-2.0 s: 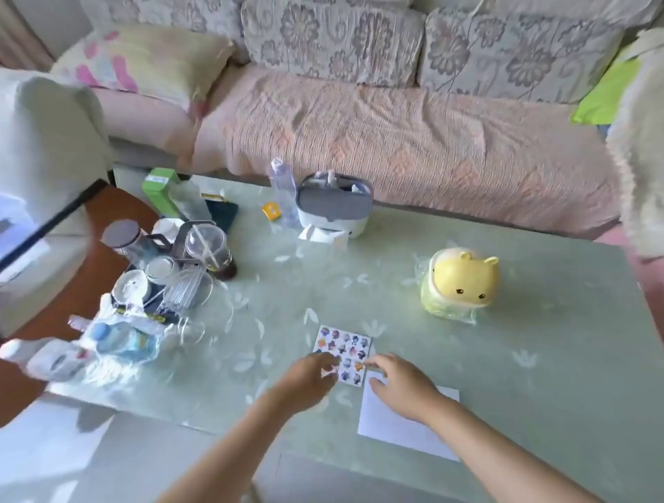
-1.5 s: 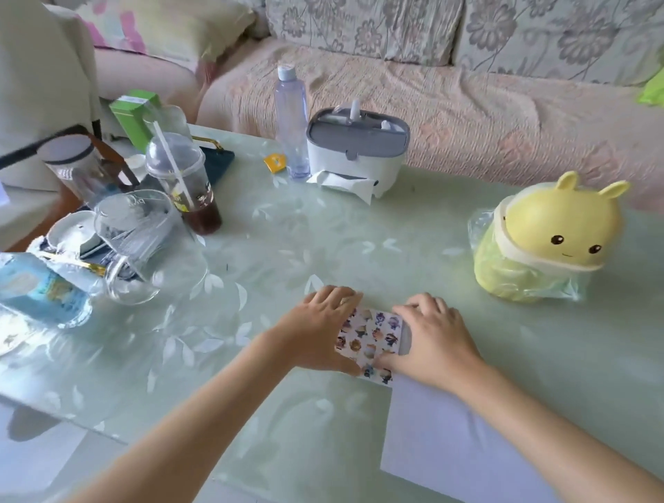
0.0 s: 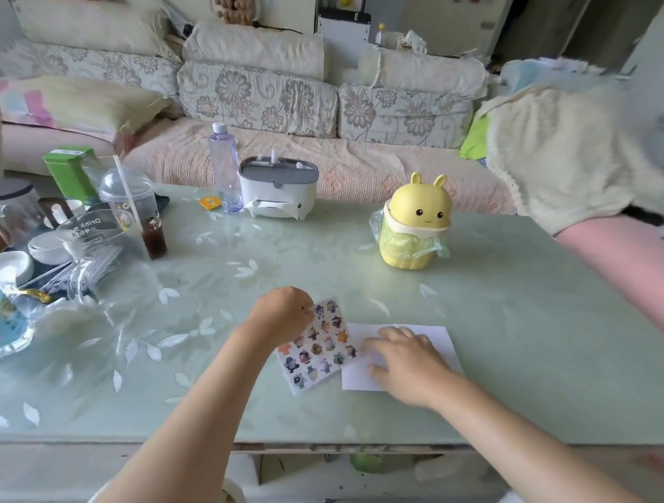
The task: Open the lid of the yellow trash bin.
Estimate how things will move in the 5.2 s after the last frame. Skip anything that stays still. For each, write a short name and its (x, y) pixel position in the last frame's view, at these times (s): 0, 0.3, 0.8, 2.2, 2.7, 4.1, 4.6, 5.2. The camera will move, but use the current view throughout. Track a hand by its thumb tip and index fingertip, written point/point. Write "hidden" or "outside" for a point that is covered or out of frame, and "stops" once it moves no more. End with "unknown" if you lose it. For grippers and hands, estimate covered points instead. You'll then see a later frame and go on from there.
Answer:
cartoon sticker sheet: (316, 347) (321, 351) (319, 338) (334, 306) (330, 304) (310, 278) (328, 286) (313, 265)
white paper: (400, 358) (404, 343) stops
left hand: (302, 309)/(312, 313) (308, 311)/(320, 312) (316, 296)/(322, 292) (315, 272)/(321, 281) (312, 271)/(318, 281) (307, 271)/(315, 277) (315, 273)/(324, 282) (312, 271)/(320, 282)
right hand: (370, 358)/(360, 335) (371, 350)/(367, 325) (327, 297)/(329, 283) (331, 273)/(327, 274) (323, 274)/(320, 276) (317, 272)/(314, 274) (330, 270)/(327, 278) (323, 269)/(324, 276)

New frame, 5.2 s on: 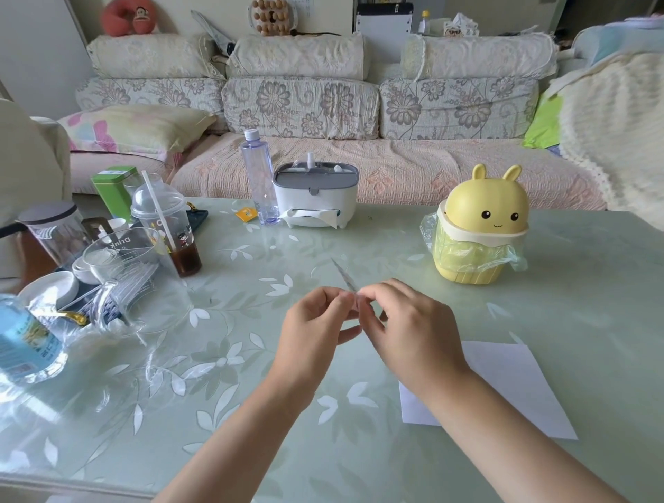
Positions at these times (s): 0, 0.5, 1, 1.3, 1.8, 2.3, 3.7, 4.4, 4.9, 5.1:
cartoon sticker sheet: (351, 288) (351, 305) (350, 335) (358, 333) (351, 328) (338, 366) (355, 355) (359, 353) (358, 349) (350, 342)
small purple cartoon sticker: hidden hidden (357, 286) (367, 295) (363, 309) (358, 318) (366, 300) (367, 296) (375, 297) (381, 289)
left hand: (350, 296)/(360, 310) (337, 296)/(342, 309) (334, 283)/(327, 265) (367, 311)/(364, 296) (359, 323)/(362, 310) (357, 320)/(358, 321) (372, 320)/(359, 299) (345, 296)/(351, 308) (345, 318)/(349, 302) (325, 311)/(320, 283)
right hand: (364, 294)/(365, 301) (359, 300)/(346, 272) (367, 293)/(372, 306) (367, 304)/(363, 306) (367, 312)/(367, 313) (370, 311)/(370, 319) (366, 302)/(368, 299) (367, 296)/(362, 295) (365, 298)/(361, 303) (378, 292)/(370, 285)

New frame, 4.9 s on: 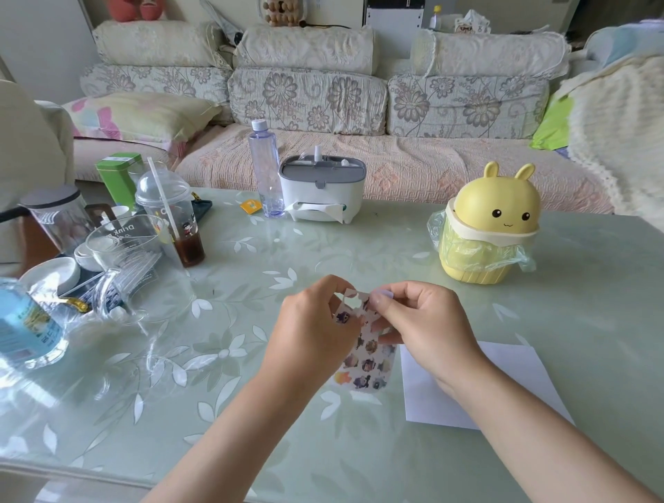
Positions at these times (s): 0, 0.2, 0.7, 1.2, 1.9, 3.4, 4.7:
cartoon sticker sheet: (365, 345) (356, 338) (311, 347) stops
small purple cartoon sticker: (384, 294) (389, 286) (388, 300) (404, 320) (412, 318) (430, 317) (424, 304)
left hand: (352, 313)/(357, 297) (331, 306)/(326, 278) (380, 300)/(386, 305) (397, 322)/(398, 328) (399, 312)/(409, 320) (422, 315)/(426, 325) (414, 305)/(420, 313)
right hand: (373, 294)/(369, 298) (386, 288)/(379, 281) (394, 301)/(390, 281) (410, 316)/(409, 319) (417, 313)/(416, 318) (437, 313)/(434, 322) (436, 302)/(423, 306)

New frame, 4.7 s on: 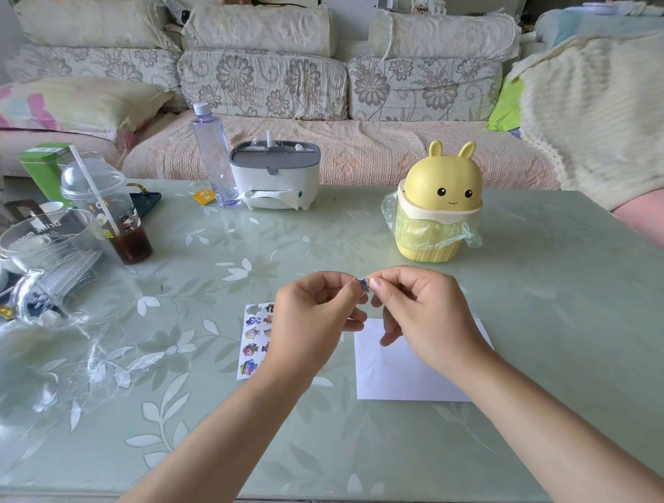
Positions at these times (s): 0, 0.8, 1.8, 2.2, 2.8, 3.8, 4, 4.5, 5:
small purple cartoon sticker: (364, 284) (362, 288) (360, 287) (364, 289) (360, 288) (369, 286) (376, 286) (394, 261) (410, 219)
small white sticker backing scrap: hidden hidden hidden hidden hidden hidden (381, 289) (427, 252) (456, 147)
left hand: (355, 286)/(361, 294) (352, 286)/(359, 292) (351, 285)/(356, 292) (357, 286)/(359, 292) (350, 291)/(360, 295) (364, 289)/(370, 301) (378, 289)/(375, 296) (393, 259)/(386, 271) (405, 218)/(401, 229)
right hand: (376, 281)/(363, 286) (372, 283)/(361, 288) (373, 281)/(363, 289) (372, 285)/(364, 293) (369, 288)/(364, 297) (376, 284)/(370, 292) (382, 285)/(378, 292) (432, 245)/(429, 255) (466, 144)/(463, 151)

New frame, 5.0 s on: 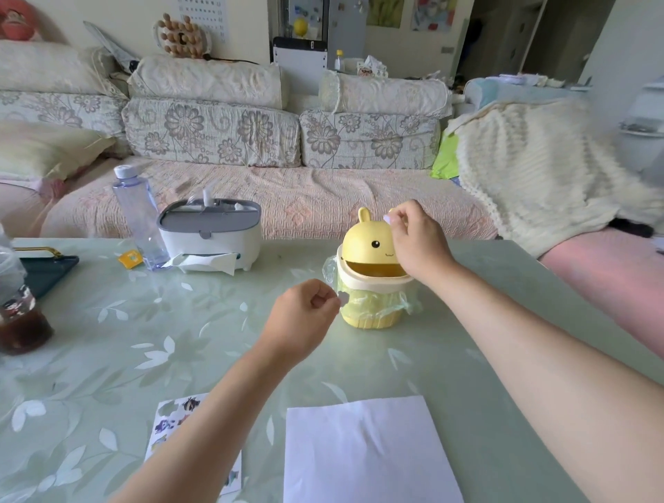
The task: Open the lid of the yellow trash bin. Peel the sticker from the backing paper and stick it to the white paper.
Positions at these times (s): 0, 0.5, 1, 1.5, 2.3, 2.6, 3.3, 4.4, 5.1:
small purple cartoon sticker: (342, 298) (339, 305) (321, 354) (311, 392) (325, 372) (324, 402) (303, 423) hidden hidden
small white sticker backing scrap: (387, 219) (379, 271) hidden hidden hidden hidden hidden hidden hidden
left hand: (337, 297)/(333, 309) (337, 302)/(331, 316) (307, 359)/(311, 360) (284, 390)/(288, 385) (291, 402)/(297, 419) (314, 456)/(306, 398) (313, 465)/(294, 408) (301, 464)/(295, 426) (295, 469)/(294, 432)
right hand: (396, 216)/(394, 222) (386, 259)/(377, 255) (326, 344)/(325, 379) (324, 382)/(324, 409) (337, 367)/(333, 381) (329, 397)/(334, 410) (297, 415)/(310, 424) (309, 461)/(304, 421) (310, 461)/(302, 420)

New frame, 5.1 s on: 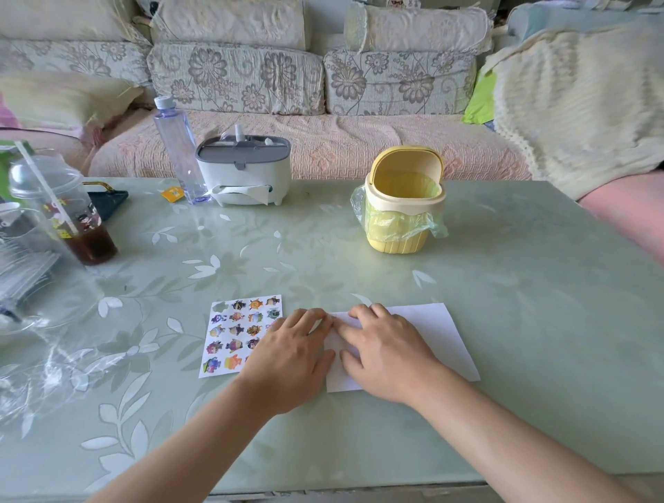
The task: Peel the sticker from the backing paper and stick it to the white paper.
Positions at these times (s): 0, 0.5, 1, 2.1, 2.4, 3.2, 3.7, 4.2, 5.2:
cartoon sticker sheet: (239, 335) (239, 335) (239, 335) (260, 324) (287, 304) (338, 313) (316, 269) (309, 281) (315, 298)
left hand: (329, 350)/(326, 328) (339, 345)/(335, 316) (303, 328)/(299, 292) (230, 309)/(236, 303) (284, 282)/(287, 287) (316, 276)/(333, 281) (315, 272)/(326, 275) (307, 263)/(314, 274) (307, 270)/(318, 280)
right hand: (341, 345)/(334, 318) (342, 347)/(334, 320) (323, 316)/(316, 291) (284, 294)/(282, 269) (292, 285)/(288, 271) (321, 276)/(320, 270) (327, 265)/(324, 268) (321, 261)/(316, 269) (320, 269)/(321, 279)

